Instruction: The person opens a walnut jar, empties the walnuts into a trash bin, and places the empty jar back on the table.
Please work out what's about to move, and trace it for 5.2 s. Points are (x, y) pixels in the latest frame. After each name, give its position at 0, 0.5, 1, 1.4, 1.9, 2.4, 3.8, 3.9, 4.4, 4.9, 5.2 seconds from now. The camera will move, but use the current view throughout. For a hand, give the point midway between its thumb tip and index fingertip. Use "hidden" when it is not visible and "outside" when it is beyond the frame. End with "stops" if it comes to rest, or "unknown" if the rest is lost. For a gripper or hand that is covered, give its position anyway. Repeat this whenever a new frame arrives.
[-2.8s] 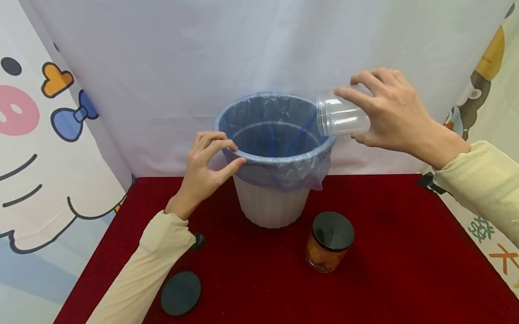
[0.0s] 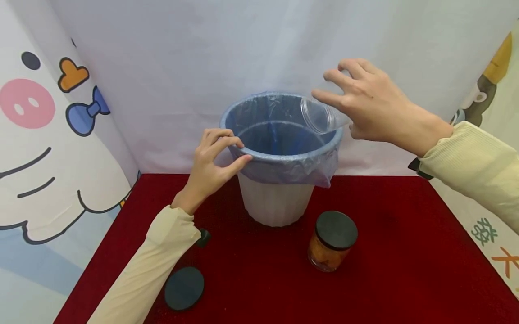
clear plastic walnut jar: (327, 112) (337, 104) (346, 102) (353, 101) (357, 104) (359, 114) (359, 146) (358, 148) (356, 160) (351, 173) (346, 178)
right hand: (328, 106) (338, 100) (341, 103) (347, 107) (353, 111) (355, 121) (353, 151) (352, 153) (350, 162) (345, 174) (340, 179)

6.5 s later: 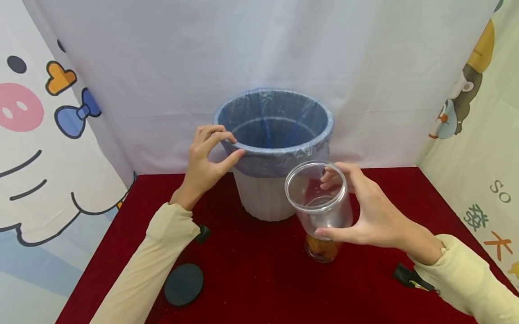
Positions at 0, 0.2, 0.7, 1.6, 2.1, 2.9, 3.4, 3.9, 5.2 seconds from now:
clear plastic walnut jar: (319, 199) (317, 202) (310, 212) (302, 229) (298, 236) (289, 245) (286, 250) (282, 255) (274, 271)
right hand: (314, 201) (311, 204) (306, 214) (297, 228) (293, 234) (286, 242) (284, 247) (279, 252) (272, 267)

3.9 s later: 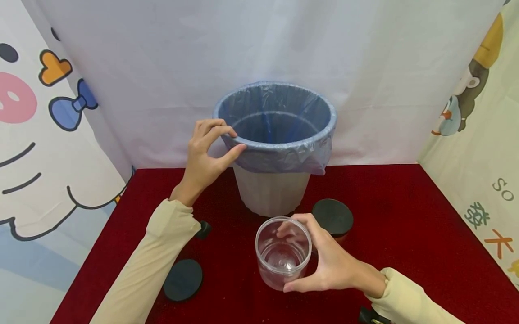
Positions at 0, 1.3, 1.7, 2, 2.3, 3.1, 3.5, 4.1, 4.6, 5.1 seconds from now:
clear plastic walnut jar: (283, 253) (274, 269) (271, 273) (270, 274) (270, 276) (268, 285) stops
left hand: (238, 143) (237, 143) (238, 142) (237, 143) (237, 143) (237, 143) (238, 142) (236, 143) (237, 147) (243, 160)
right hand: (280, 250) (272, 264) (269, 267) (269, 268) (268, 270) (267, 277) (267, 282) (267, 281) (277, 276) (291, 269)

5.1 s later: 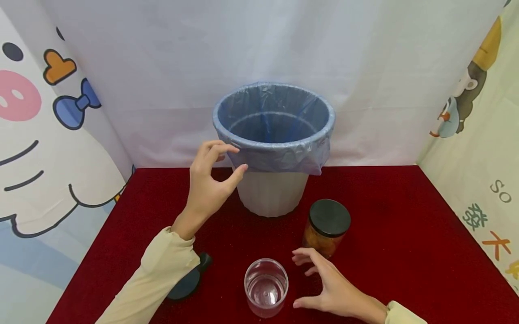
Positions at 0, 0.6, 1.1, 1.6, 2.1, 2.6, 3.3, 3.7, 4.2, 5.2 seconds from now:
walnut jar with black lid: (326, 229) (326, 229) (326, 229) (326, 229) (326, 229) (326, 229) (326, 228) (329, 227) (333, 225) (337, 230)
left hand: (241, 160) (253, 174) (264, 180) (278, 183) (292, 188) (302, 193) (316, 204) (319, 207) (327, 212) (326, 225)
right hand: (288, 269) (300, 269) (309, 268) (321, 260) (329, 243) (323, 230) (318, 227) (321, 228) (327, 228) (335, 227)

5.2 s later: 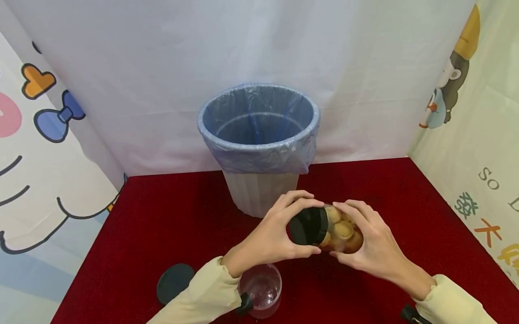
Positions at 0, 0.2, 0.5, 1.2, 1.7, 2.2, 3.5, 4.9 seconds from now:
left hand: (315, 224) (314, 224) (313, 223) (308, 217) (302, 210) (299, 225) (296, 218) (302, 223)

